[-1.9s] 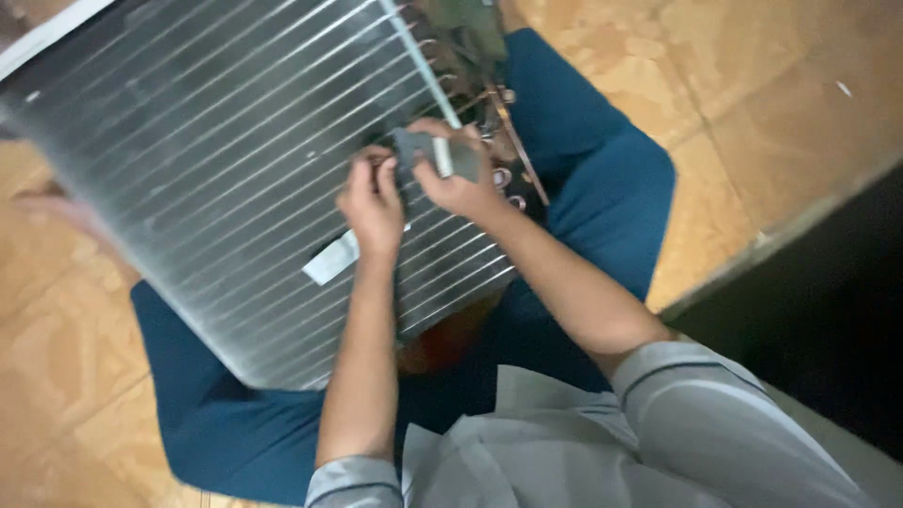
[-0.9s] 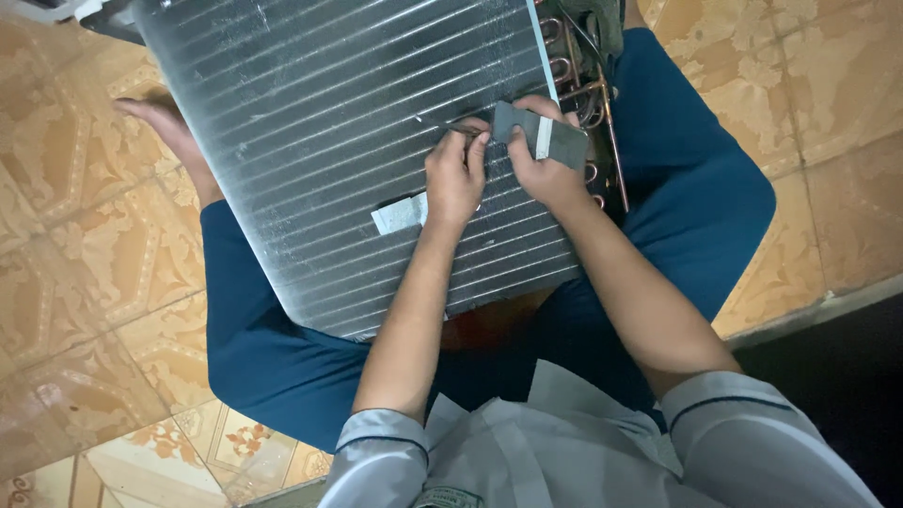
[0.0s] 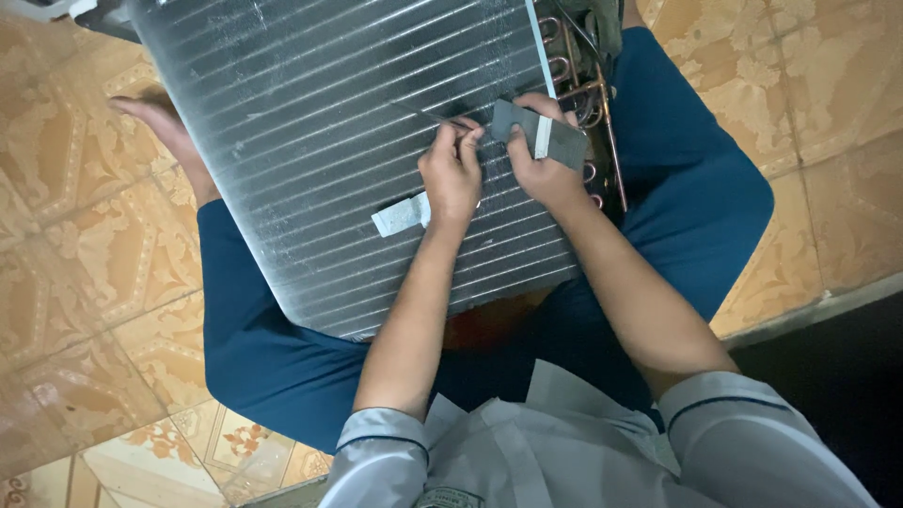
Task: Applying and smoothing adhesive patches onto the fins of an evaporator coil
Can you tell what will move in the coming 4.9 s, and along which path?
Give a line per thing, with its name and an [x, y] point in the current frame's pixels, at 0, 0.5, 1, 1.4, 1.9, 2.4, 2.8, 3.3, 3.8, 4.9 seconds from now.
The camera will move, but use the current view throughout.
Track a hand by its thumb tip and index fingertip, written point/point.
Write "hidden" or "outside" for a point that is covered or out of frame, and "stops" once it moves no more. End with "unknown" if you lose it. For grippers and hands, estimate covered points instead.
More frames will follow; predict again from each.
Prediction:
thin metal tweezers: [439, 120] [436, 122] [440, 121] [439, 123] [448, 125] [453, 121] [422, 96] [438, 161] [439, 151] [443, 150]
left hand: [483, 128]/[477, 135] [478, 130]/[478, 125] [480, 135]/[478, 120] [479, 133]/[478, 116] [487, 136]/[488, 131] [491, 135]/[488, 140] [477, 126]/[469, 124] [479, 135]/[477, 129] [477, 138]/[472, 132] [479, 138]/[476, 138]

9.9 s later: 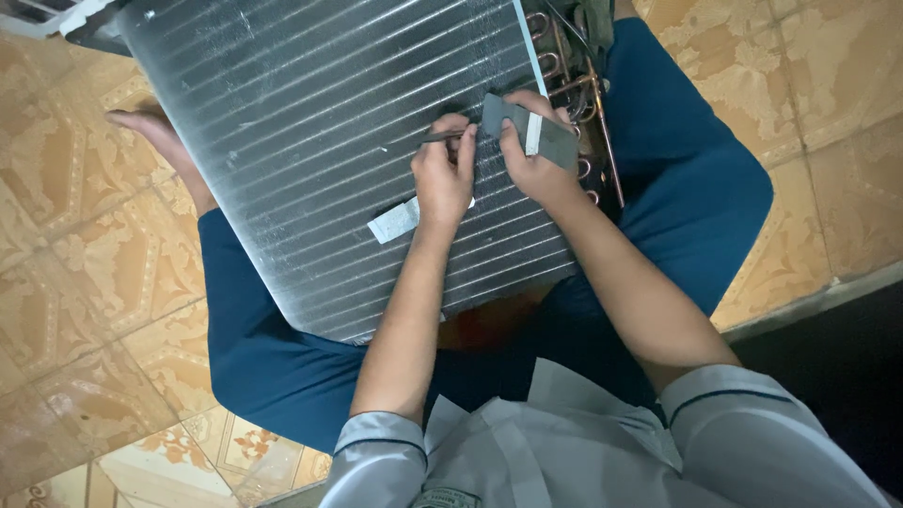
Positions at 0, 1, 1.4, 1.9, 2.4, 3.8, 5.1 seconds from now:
right hand: [506, 128]/[508, 100] [505, 124]/[509, 96] [499, 124]/[505, 95] [499, 117]/[498, 96] [498, 119]/[498, 99] [508, 121]/[513, 94] [522, 114]/[526, 88]

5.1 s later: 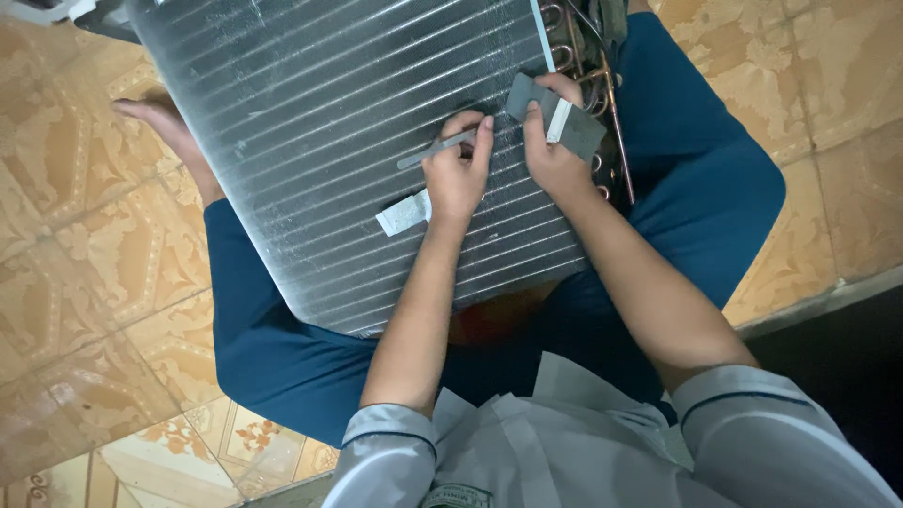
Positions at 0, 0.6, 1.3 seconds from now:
thin metal tweezers: [439, 147] [412, 128] [445, 151]
left hand: [487, 126]/[481, 121] [462, 120]/[461, 120] [484, 145]/[488, 138]

